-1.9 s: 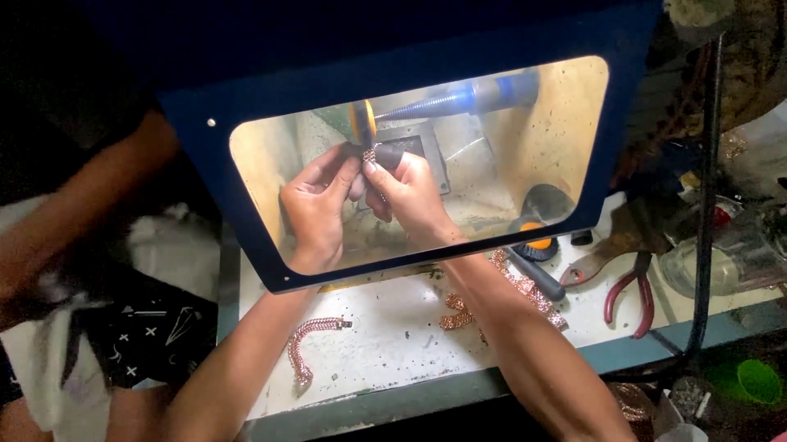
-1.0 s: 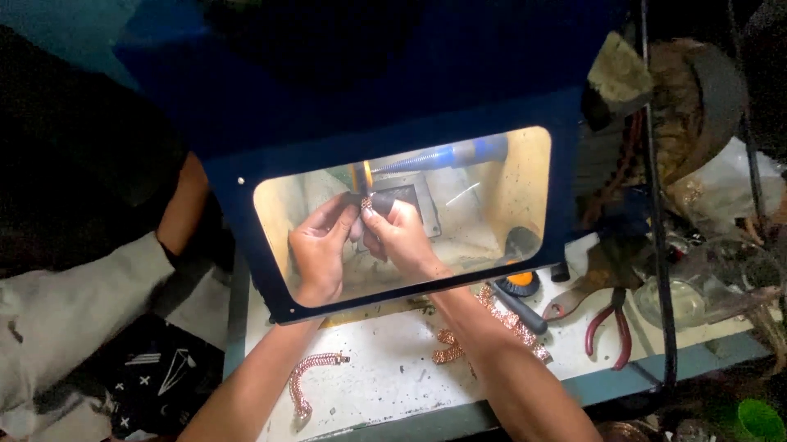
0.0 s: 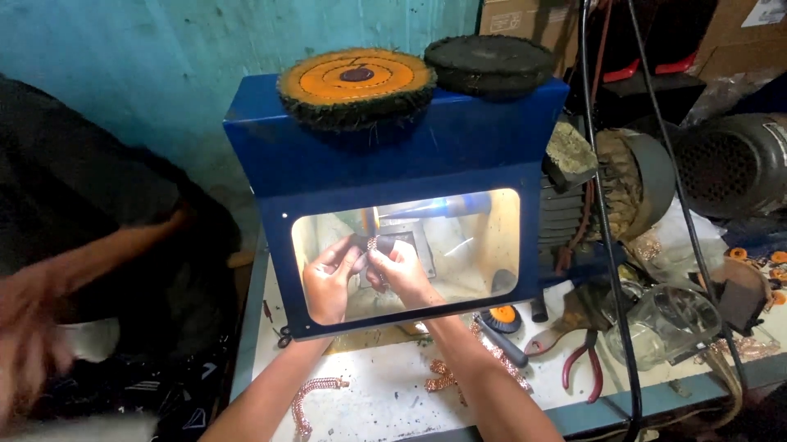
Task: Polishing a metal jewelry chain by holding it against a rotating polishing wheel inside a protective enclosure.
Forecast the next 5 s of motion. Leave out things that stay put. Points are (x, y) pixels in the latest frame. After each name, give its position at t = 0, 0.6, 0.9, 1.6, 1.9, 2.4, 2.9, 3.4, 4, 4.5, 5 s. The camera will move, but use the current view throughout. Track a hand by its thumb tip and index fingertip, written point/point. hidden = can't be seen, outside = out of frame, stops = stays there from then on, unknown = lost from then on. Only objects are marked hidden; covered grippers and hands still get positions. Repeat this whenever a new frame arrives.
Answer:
left hand: (355, 246)/(348, 233) (343, 254)/(346, 233) (341, 257)/(347, 232) (340, 263)/(348, 232) (341, 262)/(348, 232) (342, 265)/(349, 232) (340, 268)/(348, 233) (340, 268)/(348, 233) (339, 266)/(347, 233) (371, 259)/(352, 244) (369, 260)/(361, 249)
right hand: (363, 247)/(363, 258) (364, 244)/(361, 258) (364, 244)/(360, 256) (364, 241)/(358, 254) (362, 239)/(357, 255) (364, 241)/(358, 253) (362, 238)/(362, 258) (362, 237)/(366, 260) (362, 233)/(367, 260) (360, 258)/(364, 278) (363, 275)/(363, 280)

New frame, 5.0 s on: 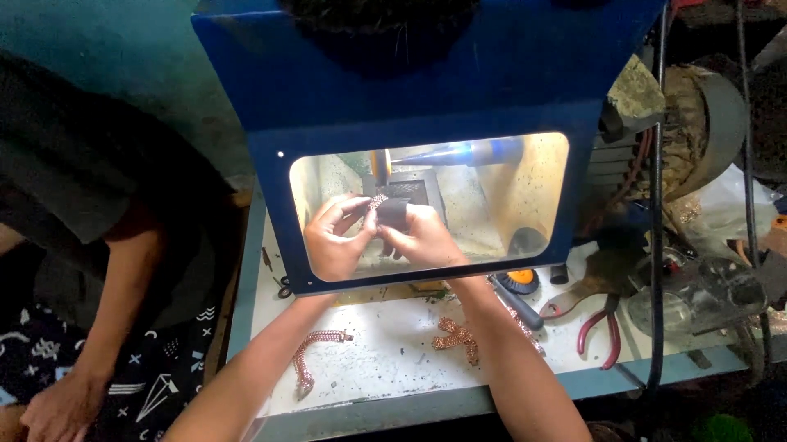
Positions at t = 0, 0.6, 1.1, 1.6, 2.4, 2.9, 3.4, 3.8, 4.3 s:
rose-gold link bracelet: (374, 209) (374, 201) (372, 204) (383, 202) (386, 187) (388, 187) (388, 206) (382, 214) (386, 212)
left hand: (378, 212)/(369, 199) (374, 211)/(366, 195) (374, 209)/(363, 192) (376, 204)/(368, 188) (378, 187)/(362, 175) (377, 186)/(363, 177) (370, 201)/(360, 191) (375, 204)/(369, 197) (363, 182)/(375, 187)
right hand: (372, 229)/(371, 234) (383, 213)/(386, 219) (394, 211)/(401, 173) (380, 215)/(382, 204) (387, 189)/(403, 199) (392, 192)/(407, 196) (371, 209)/(381, 210) (372, 220)/(368, 218) (382, 201)/(384, 217)

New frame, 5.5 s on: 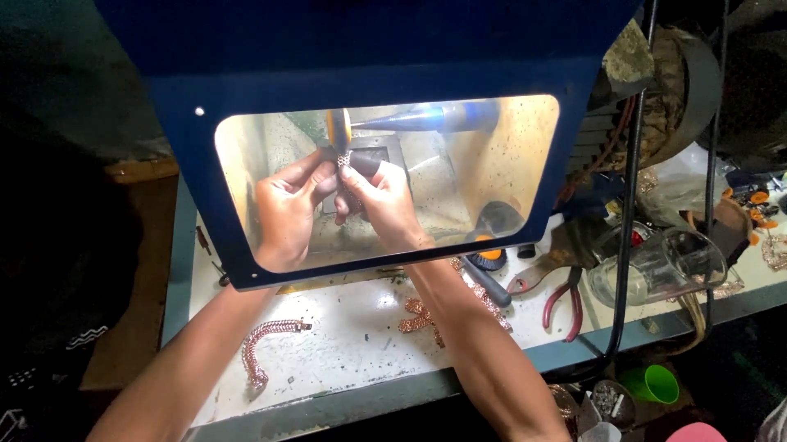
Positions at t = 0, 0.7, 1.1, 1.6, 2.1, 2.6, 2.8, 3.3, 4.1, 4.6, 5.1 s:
left hand: (339, 158)/(336, 146) (336, 155)/(332, 140) (331, 158)/(326, 142) (329, 158)/(325, 143) (328, 156)/(324, 142) (328, 156)/(324, 143) (331, 159)/(326, 145) (326, 157)/(321, 143) stops

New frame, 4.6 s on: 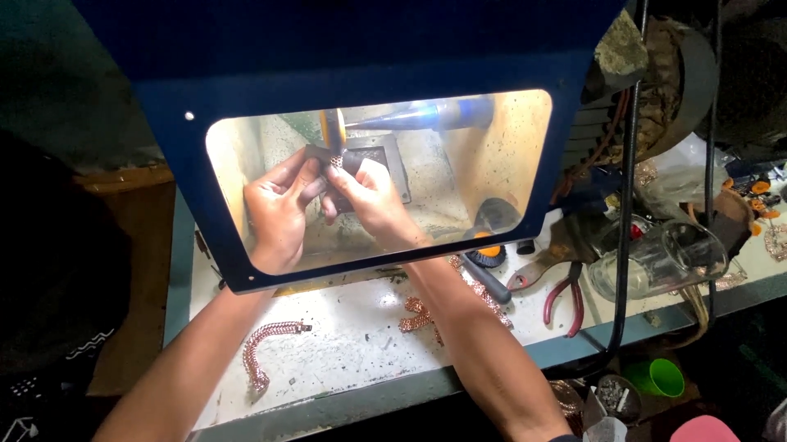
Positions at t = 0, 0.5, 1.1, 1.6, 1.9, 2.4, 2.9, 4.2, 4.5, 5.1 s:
rose-gold link bracelet: (336, 162) (336, 163) (335, 160) (343, 193) (379, 270) (408, 375) (430, 356) (285, 368) stops
left hand: (320, 156)/(317, 143) (318, 156)/(314, 145) (317, 158)/(310, 141) (305, 175)/(330, 174) (332, 233)/(326, 215) (341, 368)/(341, 340) (401, 414)/(392, 391) (232, 372)/(241, 363) (322, 358)/(324, 344) (401, 354)/(397, 342)
right hand: (324, 159)/(314, 179) (324, 161)/(314, 178) (326, 152)/(335, 193) (336, 204)/(351, 225) (401, 302)/(423, 322) (441, 363)/(478, 384) (481, 371)/(468, 388) (359, 366)/(358, 367) (480, 332)/(483, 303) (486, 330)/(494, 321)

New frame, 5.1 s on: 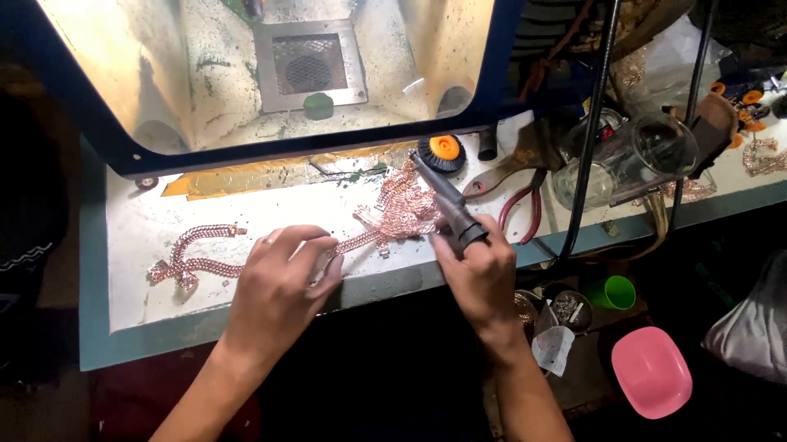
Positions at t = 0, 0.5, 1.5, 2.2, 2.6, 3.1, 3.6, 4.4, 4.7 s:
rose-gold link bracelet: (362, 241) (352, 244) (335, 223) (328, 187) (306, 182) (310, 180) (310, 173) (304, 166) (292, 128)
green polishing compound lump: (317, 107) (317, 107) (317, 107) (317, 107) (317, 107) (276, 54) (258, 22) (325, 83) hidden
left hand: (341, 258)/(336, 245) (329, 271)/(325, 253) (290, 225)/(296, 195) (291, 155)/(299, 132) (286, 131)/(293, 113) (291, 134)/(299, 115) (290, 124)/(295, 106) (281, 116)/(287, 97) (273, 72)/(268, 54)
right hand: (436, 237)/(445, 228) (358, 254)/(376, 210) (420, 207)/(430, 195) (360, 230)/(362, 214) (347, 126)/(357, 117) (260, 55)/(288, 32) (242, 30)/outside (325, 99)/(335, 73) (272, 66)/(299, 107)

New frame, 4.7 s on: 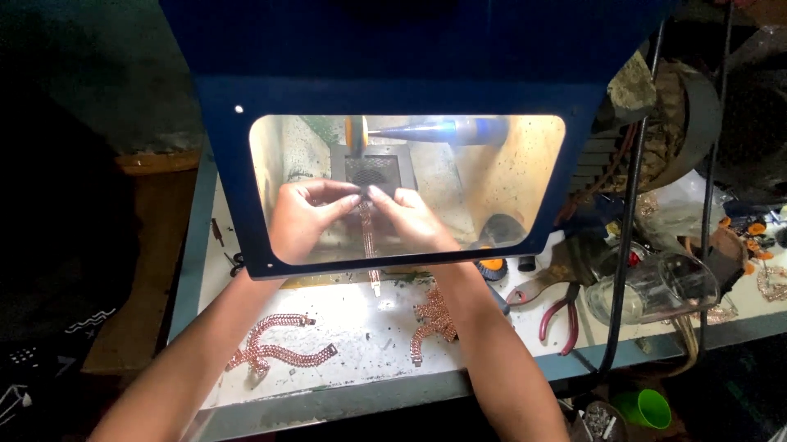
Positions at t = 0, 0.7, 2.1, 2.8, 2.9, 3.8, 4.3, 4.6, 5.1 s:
rose-gold link bracelet: (368, 238) (363, 174) (357, 173) (356, 169) stops
left hand: (363, 198)/(360, 184) (357, 153)/(353, 147) (351, 153)/(347, 146) stops
right hand: (360, 191)/(372, 220) (358, 163)/(353, 172) (350, 167)/(341, 179) (348, 171)/(343, 184) (347, 173)/(343, 184) (350, 170)/(343, 180) (346, 168)/(341, 178) (350, 168)/(343, 178) (351, 169)/(348, 182)

